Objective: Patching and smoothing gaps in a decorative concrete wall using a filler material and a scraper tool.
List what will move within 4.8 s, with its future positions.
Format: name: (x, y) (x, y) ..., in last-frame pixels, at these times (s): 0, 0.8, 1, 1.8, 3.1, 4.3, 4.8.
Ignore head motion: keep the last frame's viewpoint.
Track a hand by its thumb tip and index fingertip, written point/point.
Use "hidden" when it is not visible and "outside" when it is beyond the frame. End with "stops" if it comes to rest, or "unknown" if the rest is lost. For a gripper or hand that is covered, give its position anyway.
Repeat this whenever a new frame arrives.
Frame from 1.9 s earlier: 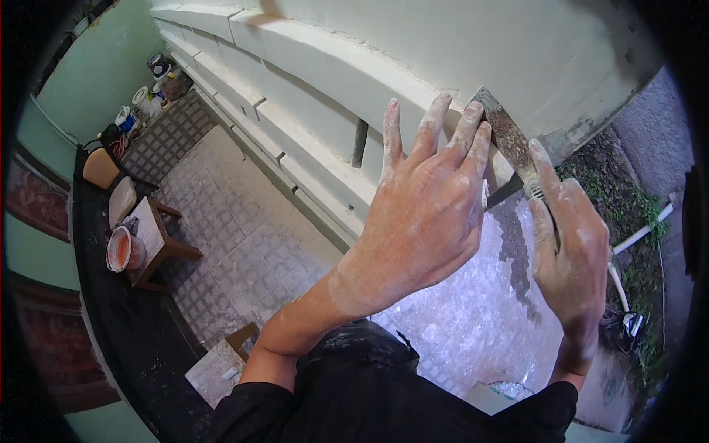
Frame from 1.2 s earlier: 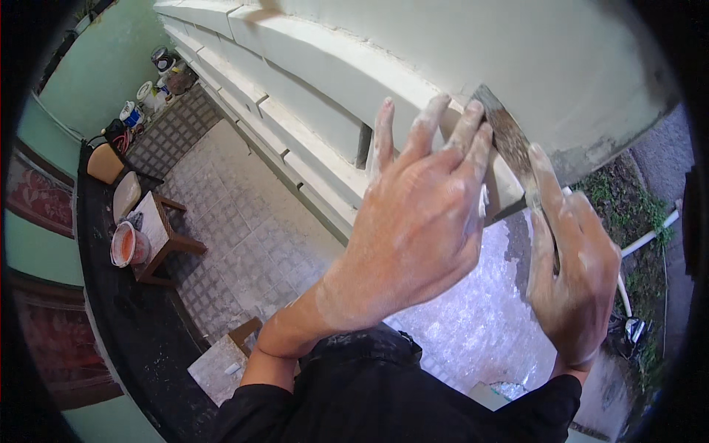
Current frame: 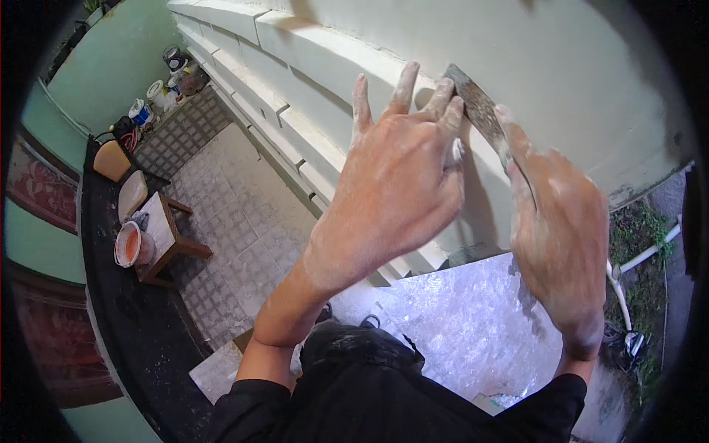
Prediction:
metal scraper with dark handle: (498, 142) (417, 71) (385, 67) (349, 217) (257, 242) (282, 245) (249, 86)
folded white piece of sandpaper: (456, 152) (381, 70) (316, 89) (365, 256) (464, 118) hidden outside
left hand: (441, 162)/(446, 100) (371, 90)/(376, 78) (318, 102)/(326, 82) (343, 232)/(383, 215) (273, 252)/(275, 252) (292, 261)/(291, 270) (276, 84)/(270, 80)
right hand: (522, 184)/(512, 126) (447, 93)/(437, 65) (417, 104)/(405, 59) (379, 280)/(377, 257) (491, 152)/(474, 124) (272, 25)/(270, 23) (296, 17)/(299, 19)

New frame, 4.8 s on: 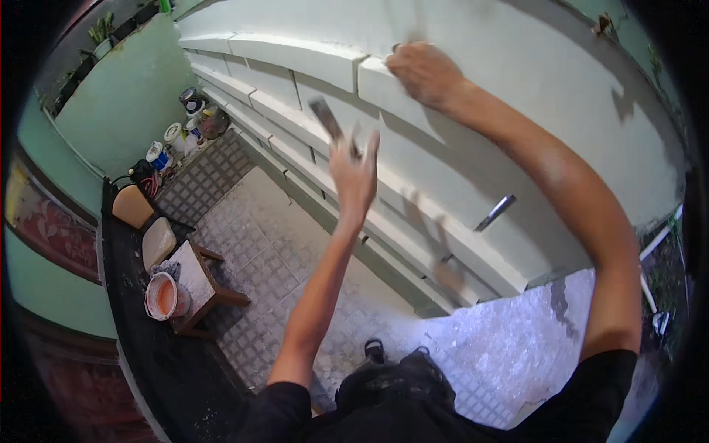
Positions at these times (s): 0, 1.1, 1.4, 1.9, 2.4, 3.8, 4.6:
metal scraper with dark handle: (338, 135) (324, 77) (325, 78) (331, 188) (343, 325) (335, 148) (296, 135)
folded white piece of sandpaper: (395, 49) (350, 51) (349, 48) (404, 83) (331, 316) (279, 243) (252, 182)
left hand: (375, 136)/(355, 130) (344, 60)/(318, 77) (352, 58)/(322, 76) (338, 184)/(343, 186) (342, 312)/(353, 316) (285, 231)/(291, 243) (252, 188)/(253, 178)
right hand: (397, 69)/(398, 70) (362, 56)/(353, 43) (357, 54)/(353, 48) (429, 88)/(414, 79) (346, 325)/(343, 318) (335, 156)/(343, 161) (293, 139)/(303, 136)

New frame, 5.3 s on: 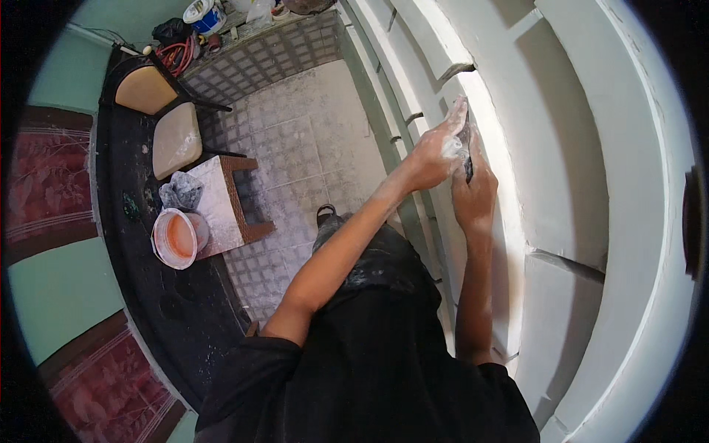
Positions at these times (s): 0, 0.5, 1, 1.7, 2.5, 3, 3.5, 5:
metal scraper with dark handle: (466, 144) (469, 144) (465, 136) (466, 139) (460, 130) (459, 129) (465, 135) (454, 130)
folded white piece of sandpaper: (451, 147) (453, 145) (451, 133) (453, 137) (450, 128) (452, 128) (454, 133) (447, 130)
left hand: (455, 156)/(461, 104) (459, 149)/(462, 99) (458, 144)/(458, 96) (464, 142)/(458, 99) (462, 132)/(455, 94) (460, 130)/(455, 90) (465, 137)/(458, 96) (457, 127)/(447, 90)
right hand: (459, 162)/(473, 132) (464, 164)/(475, 143) (462, 154)/(474, 133) (460, 158)/(473, 134) (455, 150)/(469, 128) (452, 148)/(466, 129) (459, 153)/(470, 131) (448, 146)/(460, 125)

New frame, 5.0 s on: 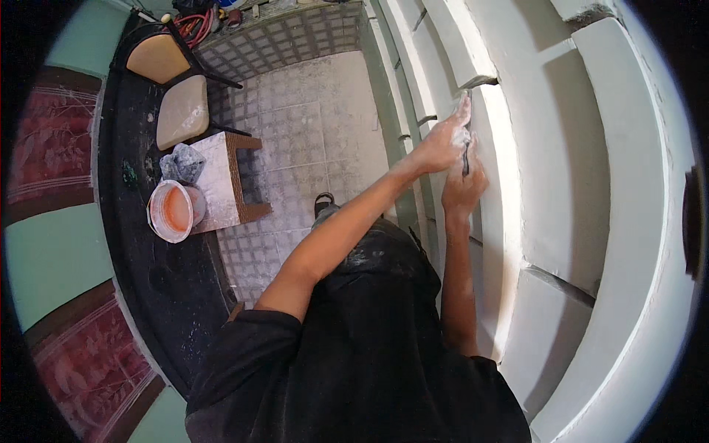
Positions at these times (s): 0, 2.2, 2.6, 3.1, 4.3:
metal scraper with dark handle: (466, 137) (471, 151) (500, 177) (538, 199) (522, 195)
folded white piece of sandpaper: (460, 136) (466, 148) (408, 119) (465, 110) (468, 97)
left hand: (470, 135)/(465, 97) (478, 144)/(474, 103) (425, 134)/(421, 126) (477, 107)/(473, 115) (465, 111)/(465, 99)
right hand: (459, 152)/(473, 133) (464, 162)/(478, 143) (487, 200)/(502, 178) (519, 216)/(536, 201) (508, 219)/(525, 202)

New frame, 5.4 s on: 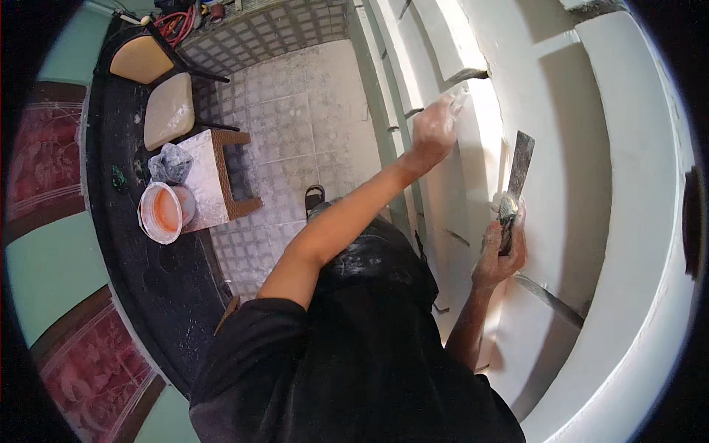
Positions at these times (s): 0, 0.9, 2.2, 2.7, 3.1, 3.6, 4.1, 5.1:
metal scraper with dark handle: (512, 197) (513, 198) (511, 198) (506, 194) (507, 196) (505, 193) (478, 160) (445, 115)
folded white piece of sandpaper: (459, 97) (458, 108) (467, 87) (443, 61) (458, 53) (406, 69) (347, 106) (444, 109)
left hand: (454, 121)/(455, 113) (460, 128)/(463, 118) (456, 109)/(459, 89) (448, 69)/(438, 63) (458, 59)/(451, 53) (414, 67)/(403, 63) (349, 95)/(354, 98) (450, 112)/(442, 70)
right hand: (495, 220)/(518, 201) (495, 222)/(519, 197) (496, 222)/(511, 196) (491, 222)/(508, 196) (492, 224)/(507, 198) (493, 218)/(507, 191) (467, 187)/(492, 159) (438, 133)/(452, 118)

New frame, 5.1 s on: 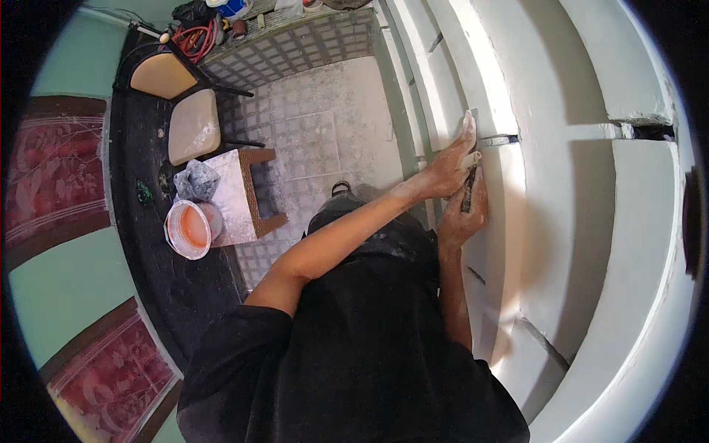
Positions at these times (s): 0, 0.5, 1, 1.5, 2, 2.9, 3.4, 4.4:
metal scraper with dark handle: (472, 166) (468, 151) (462, 135) (453, 127) (466, 139) (463, 140) (451, 98) (457, 120)
folded white piece of sandpaper: (471, 159) (467, 139) (461, 124) (449, 118) (465, 131) (462, 132) (451, 89) (457, 107)
left hand: (476, 162)/(470, 118) (467, 147)/(465, 103) (460, 132)/(458, 89) (453, 120)/(447, 80) (470, 133)/(460, 94) (464, 138)/(458, 100) (451, 96)/(449, 76) (458, 114)/(457, 80)
right hand: (464, 184)/(478, 170) (462, 166)/(472, 152) (456, 151)/(467, 137) (447, 145)/(458, 129) (459, 159)/(471, 143) (455, 157)/(466, 143) (446, 114)/(456, 100) (451, 139)/(462, 125)

